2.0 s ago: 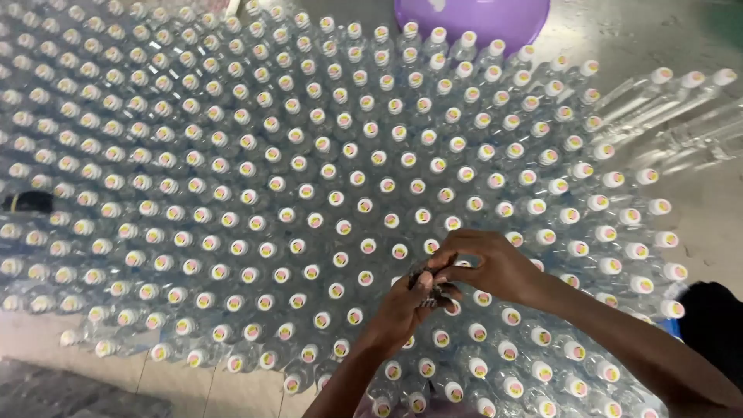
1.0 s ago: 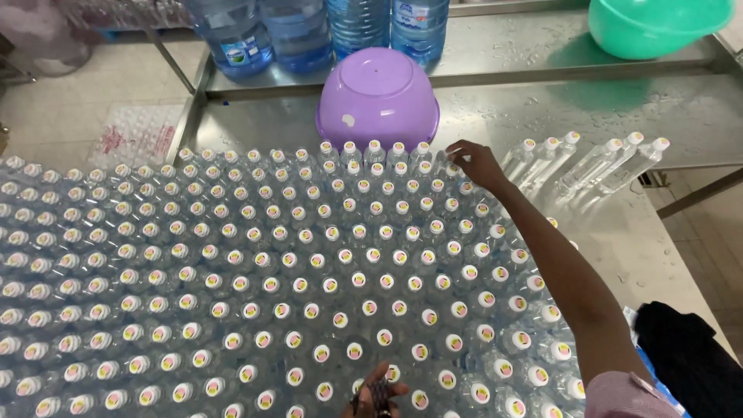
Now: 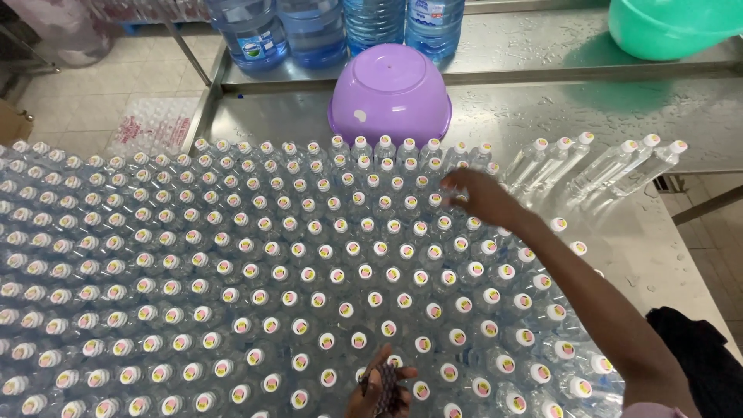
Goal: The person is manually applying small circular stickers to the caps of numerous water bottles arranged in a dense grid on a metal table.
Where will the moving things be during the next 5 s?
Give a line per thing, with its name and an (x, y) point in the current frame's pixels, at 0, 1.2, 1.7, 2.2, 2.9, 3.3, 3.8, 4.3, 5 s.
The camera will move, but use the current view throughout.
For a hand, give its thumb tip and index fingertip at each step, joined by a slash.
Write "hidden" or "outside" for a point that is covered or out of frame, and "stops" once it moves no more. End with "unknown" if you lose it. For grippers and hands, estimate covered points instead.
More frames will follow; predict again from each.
bundle of clear plastic cap seals: (387, 387) (385, 381) (387, 384) (390, 387) (415, 393) (384, 405) (373, 411) outside outside
clear plastic cap seal: hidden hidden hidden hidden (416, 367) (451, 152) (437, 156) (436, 163) hidden
left hand: (371, 375)/(388, 349) (375, 379)/(397, 360) unknown
right hand: (447, 202)/(440, 187) (485, 137)/(479, 128) (481, 147)/(482, 139) (483, 149)/(481, 127) (422, 374)/(413, 355) (452, 152)/(445, 146) (436, 160)/(433, 158) (434, 167)/(438, 168) (398, 230)/(380, 218)

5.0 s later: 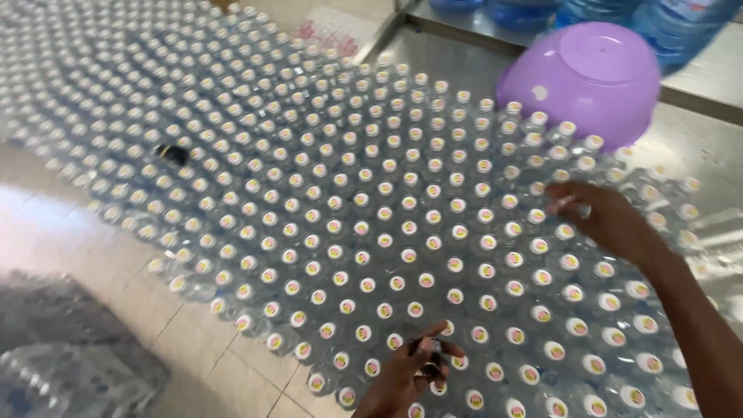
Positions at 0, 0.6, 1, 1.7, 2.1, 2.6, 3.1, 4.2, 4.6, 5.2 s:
bundle of clear plastic cap seals: (428, 359) (414, 369) (420, 366) (435, 363) (435, 363) (397, 353) (397, 350) (393, 349) (397, 352) (460, 378)
clear plastic cap seal: hidden hidden hidden hidden (474, 313) (584, 141) (586, 148) (584, 156) (585, 157) hidden
left hand: (425, 335)/(444, 326) (424, 365)/(438, 356) (426, 363)/(444, 352) (434, 341)/(452, 344) (434, 337)/(453, 333) (392, 329)/(411, 325) (391, 326)/(411, 321) (387, 328)/(406, 323) (392, 328)/(412, 321) (468, 359)/(483, 373)
right hand: (558, 216)/(543, 197) (446, 328)/(459, 328) unknown

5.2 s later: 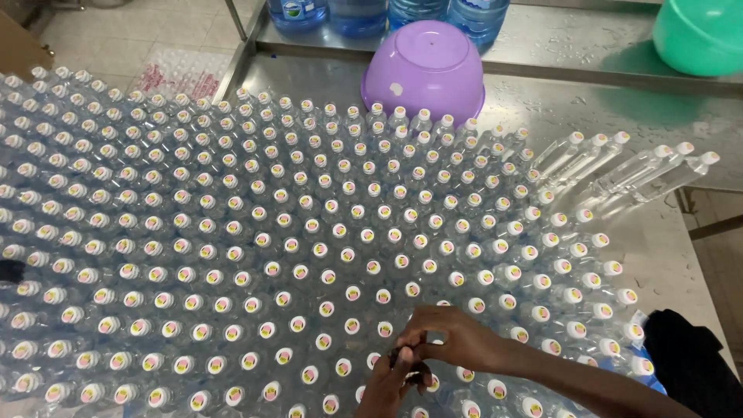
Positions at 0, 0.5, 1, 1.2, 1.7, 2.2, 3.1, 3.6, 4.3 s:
bundle of clear plastic cap seals: (409, 365) (418, 359) (384, 358) (372, 362) (374, 359) (378, 357) (420, 359) (416, 354) (383, 357)
clear plastic cap seal: hidden (425, 341) (473, 151) (497, 113) (497, 128) (498, 128) hidden hidden hidden
clear plastic cap seal: hidden hidden hidden hidden hidden hidden hidden (419, 336) (469, 114)
left hand: (408, 345)/(426, 350) (420, 343)/(440, 337) (376, 337)/(387, 321) (363, 342)/(377, 325) (365, 340)/(377, 326) (369, 336)/(382, 324) (419, 339)/(434, 344) (410, 339)/(433, 326) (367, 335)/(390, 320)
right hand: (408, 352)/(397, 342) (427, 343)/(420, 333) (481, 156)/(477, 157) (499, 109)/(495, 103) (497, 131)/(497, 130) (501, 133)/(495, 116) (417, 349)/(408, 337) (426, 334)/(414, 323) (468, 105)/(464, 102)

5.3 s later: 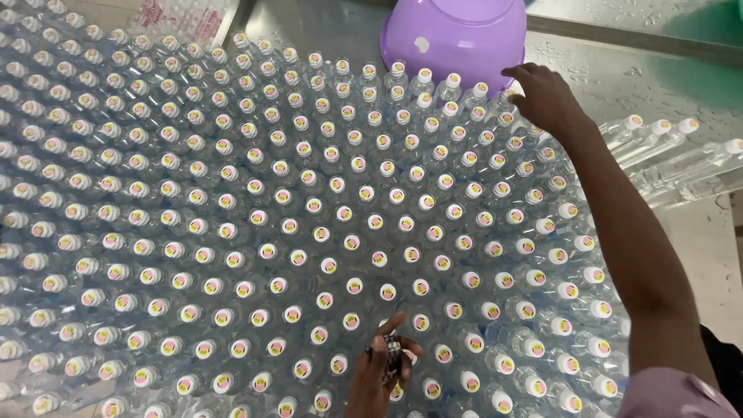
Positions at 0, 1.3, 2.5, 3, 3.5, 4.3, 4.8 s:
bundle of clear plastic cap seals: (391, 355) (410, 358) (372, 350) (378, 344) (403, 355) (372, 349) (370, 350)
clear plastic cap seal: hidden (409, 337) (451, 106) hidden hidden hidden hidden
clear plastic cap seal: hidden hidden hidden hidden (407, 337) (422, 80) (422, 92)
left hand: (377, 333)/(402, 314) (404, 341)/(431, 341) (357, 333)/(380, 316) (364, 328)/(388, 303) (398, 341)/(426, 335) (360, 338)/(380, 318) (355, 336)/(376, 317)
right hand: (508, 105)/(500, 77) (416, 340)/(403, 330) (449, 118)/(450, 101) (415, 223)/(399, 212) (411, 345)/(403, 333) (430, 77)/(425, 64) (425, 88)/(421, 82)

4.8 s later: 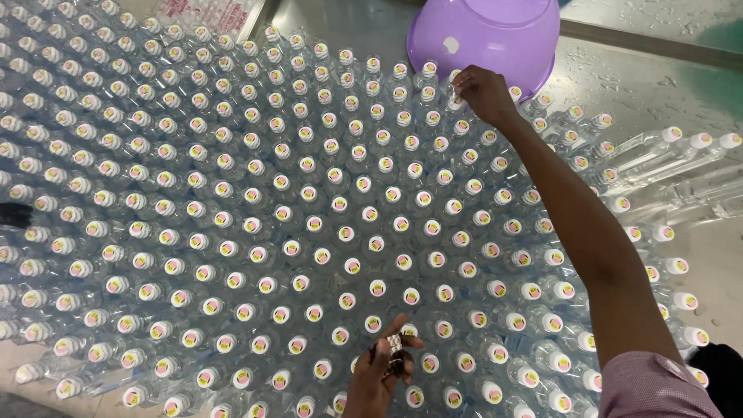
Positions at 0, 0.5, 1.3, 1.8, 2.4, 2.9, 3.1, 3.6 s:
bundle of clear plastic cap seals: (394, 353) (389, 355) (425, 368) (434, 364) (395, 353) (398, 347) (396, 348) (392, 346)
clear plastic cap seal: hidden hidden hidden (437, 351) (520, 71) (513, 91) stops
left hand: (380, 338)/(399, 320) (379, 340)/(398, 322) (417, 354)/(444, 355) (431, 353)/(457, 350) (383, 335)/(405, 320) (387, 330)/(406, 315) (384, 331)/(404, 316) (380, 331)/(401, 315)
right hand: (458, 90)/(454, 83) (456, 111)/(461, 100) (430, 356)/(417, 353) (448, 353)/(434, 342) (522, 75)/(519, 66) (512, 92)/(518, 88) (512, 97)/(519, 93) (513, 101)/(517, 85)

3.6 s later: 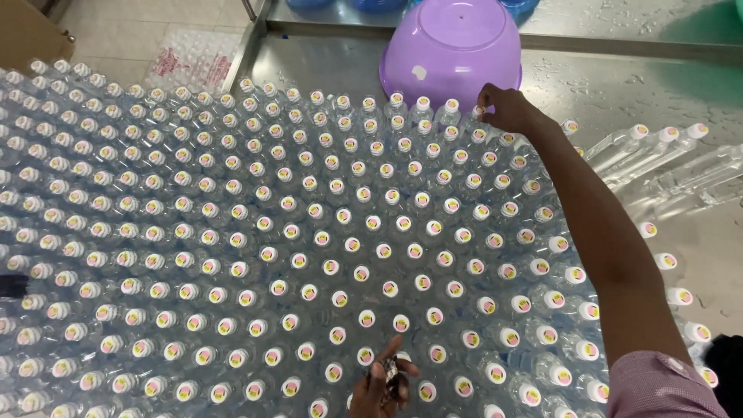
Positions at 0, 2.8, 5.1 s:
bundle of clear plastic cap seals: (389, 376) (383, 375) (384, 405)
left hand: (375, 362)/(396, 342) (368, 363)/(385, 338) (372, 394)/(394, 374)
right hand: (480, 120)/(481, 105) (397, 221)/(384, 207) (475, 134)/(468, 101)

